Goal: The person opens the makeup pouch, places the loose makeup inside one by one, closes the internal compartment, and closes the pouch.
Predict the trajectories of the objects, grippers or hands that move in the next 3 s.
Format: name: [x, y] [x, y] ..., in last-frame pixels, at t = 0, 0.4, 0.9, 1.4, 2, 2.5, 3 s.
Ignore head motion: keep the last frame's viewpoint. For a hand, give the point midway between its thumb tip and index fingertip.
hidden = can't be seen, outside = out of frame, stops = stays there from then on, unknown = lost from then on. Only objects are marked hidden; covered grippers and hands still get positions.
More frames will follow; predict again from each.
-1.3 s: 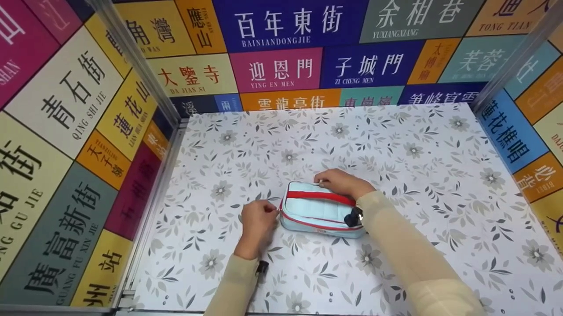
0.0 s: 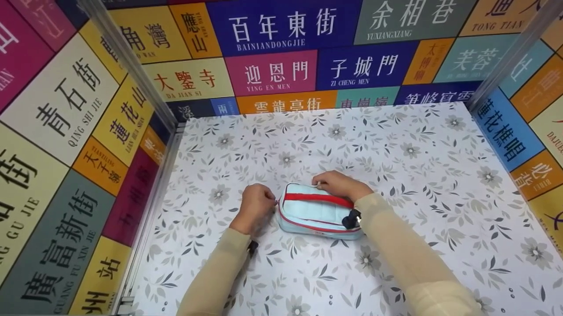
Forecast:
left hand: [279, 198] [280, 195] [281, 189] [284, 185] [287, 181] [294, 178] [298, 178]

